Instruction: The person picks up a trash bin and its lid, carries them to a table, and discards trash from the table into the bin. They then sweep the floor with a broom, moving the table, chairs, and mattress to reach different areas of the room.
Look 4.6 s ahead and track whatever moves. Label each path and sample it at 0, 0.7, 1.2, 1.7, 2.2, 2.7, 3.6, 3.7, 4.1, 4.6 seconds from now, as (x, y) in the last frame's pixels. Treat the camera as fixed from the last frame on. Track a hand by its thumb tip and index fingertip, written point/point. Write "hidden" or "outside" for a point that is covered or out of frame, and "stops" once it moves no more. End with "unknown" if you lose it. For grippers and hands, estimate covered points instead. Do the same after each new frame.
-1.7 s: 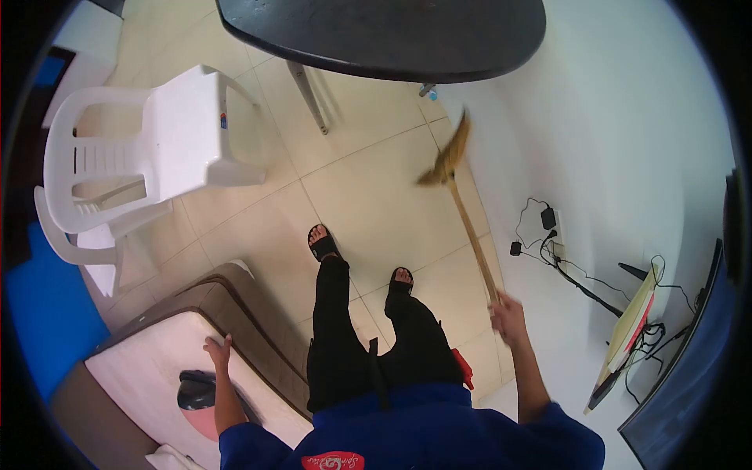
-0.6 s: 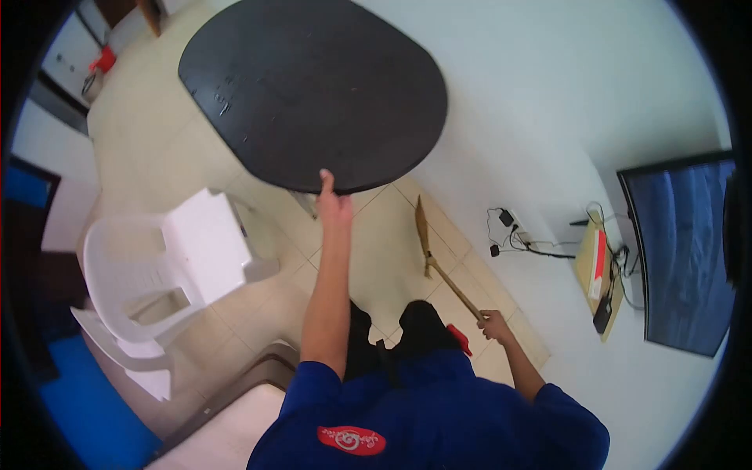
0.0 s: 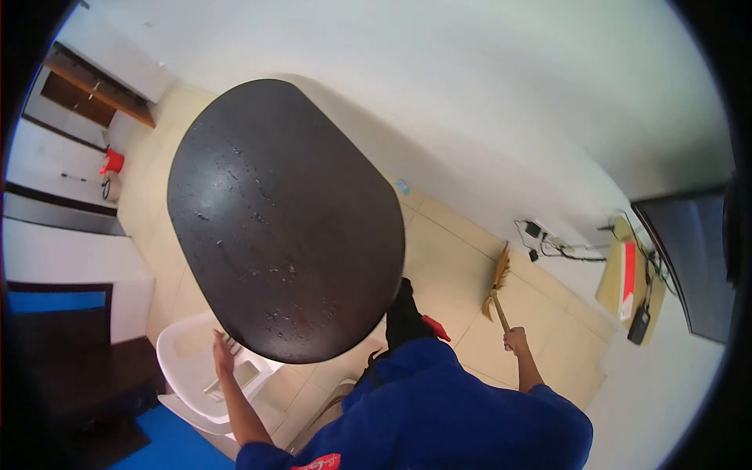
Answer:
straw broom: (497, 300) (466, 275) (462, 249) (274, 121) (301, 165) (336, 164) (296, 155) (265, 132) (231, 100) (459, 244)
black oval folding table: (286, 221) (278, 237) (260, 264) (257, 265) (259, 272) (257, 273) (256, 264) stops
left hand: (215, 331)/(227, 331) (202, 311)/(213, 311) (205, 352)/(218, 348) (208, 353)/(219, 355) (211, 362)/(222, 366) (211, 358)/(221, 362) (209, 354)/(219, 356) stops
right hand: (507, 337)/(506, 337) (478, 294)/(478, 296) (452, 253)/(455, 258) (316, 156)/(314, 155) (308, 175)/(311, 177) (354, 192)/(353, 194) (302, 170)/(306, 174) (278, 150)/(280, 155) (264, 134)/(266, 133) (487, 286)/(487, 291)

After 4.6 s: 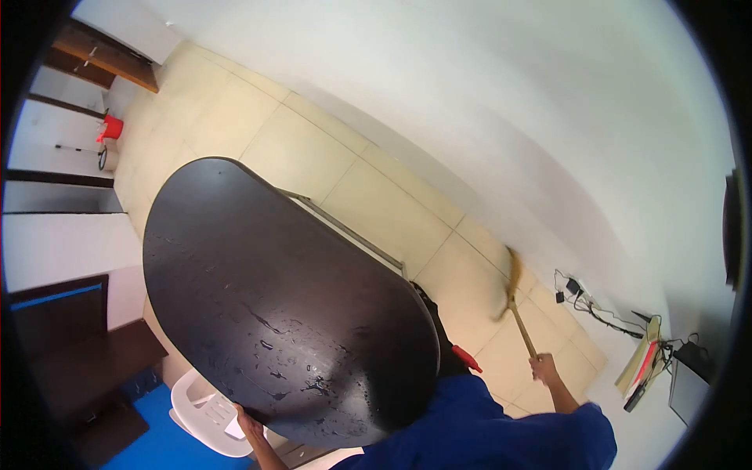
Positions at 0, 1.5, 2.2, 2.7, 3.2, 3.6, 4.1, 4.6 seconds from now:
straw broom: (515, 309) (503, 307) (487, 310) (481, 375) (491, 424) (475, 411) (473, 437) (464, 412)
black oval folding table: (288, 305) (314, 337) (326, 321) (329, 252) (346, 210) (335, 206) stops
left hand: (234, 404)/(243, 395) (220, 397)/(231, 378) (224, 383)/(233, 365) (219, 320)/(237, 310) (210, 284)/(235, 260) (278, 372)/(271, 366) (331, 423)/(320, 419) (288, 438)/(281, 437)
right hand: (533, 359)/(532, 362) (466, 319)/(468, 317) (481, 391)/(489, 379) (469, 435)/(471, 432) outside/(460, 469) (438, 419)/(446, 416) outside (421, 426)/(429, 423)

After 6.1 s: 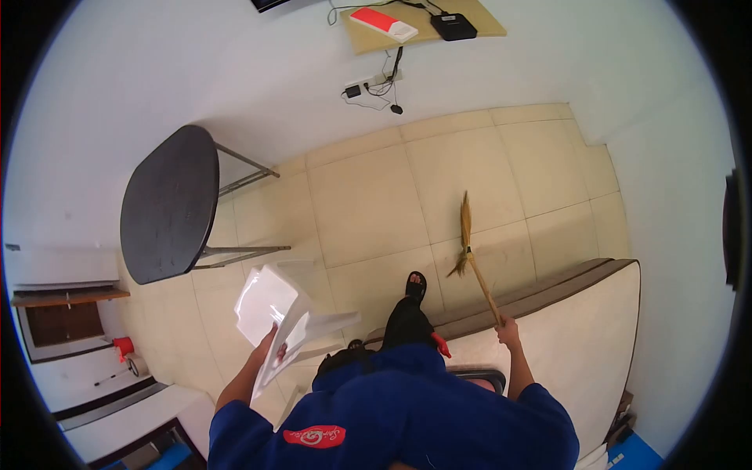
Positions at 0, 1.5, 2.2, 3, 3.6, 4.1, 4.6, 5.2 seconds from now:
straw broom: (472, 261) (464, 190) (507, 133) (411, 194) (276, 309) (213, 335) (179, 358) (243, 405)
white plastic chair: (276, 327) (298, 157) (275, 166) outside stops
left hand: (271, 323)/(287, 342) (324, 185)/(327, 193) (318, 197)/(320, 203) (346, 328)/(350, 329) (333, 404)/(338, 399) (349, 416)/(354, 411) (311, 427)/(319, 424) (266, 451)/(268, 444)
right hand: (497, 327)/(500, 316) (492, 274)/(497, 267) (516, 152)/(515, 152) (464, 201)/(464, 198) (285, 326)/(285, 325) (240, 329)/(240, 330) (190, 348)/(193, 349) (231, 375)/(234, 375)

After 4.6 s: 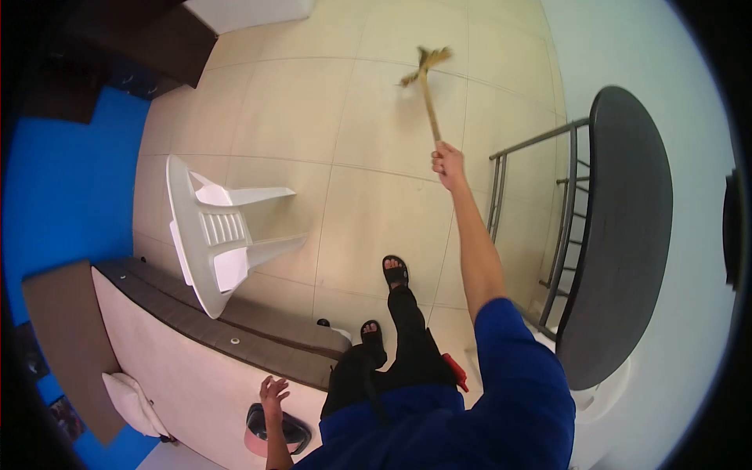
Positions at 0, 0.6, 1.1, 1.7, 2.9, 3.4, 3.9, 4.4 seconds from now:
straw broom: (427, 94) (292, 209) (342, 44) (457, 24) (516, 53) outside hidden hidden
white plastic chair: (217, 235) (215, 234) (215, 233) (220, 232) (402, 14) (550, 18) (615, 22) (662, 34)
left hand: (271, 382)/(272, 377) (196, 252)/(210, 251) (203, 264)/(218, 265) (189, 241)/(211, 241) outside outside/(583, 21) (620, 51)/(619, 70) (418, 150)/(407, 158)
right hand: (440, 144)/(435, 145) (372, 263)/(367, 259) (388, 125)/(392, 121) (472, 103)/(477, 98) (511, 70)/(514, 70) (571, 7)/(561, 7) unknown

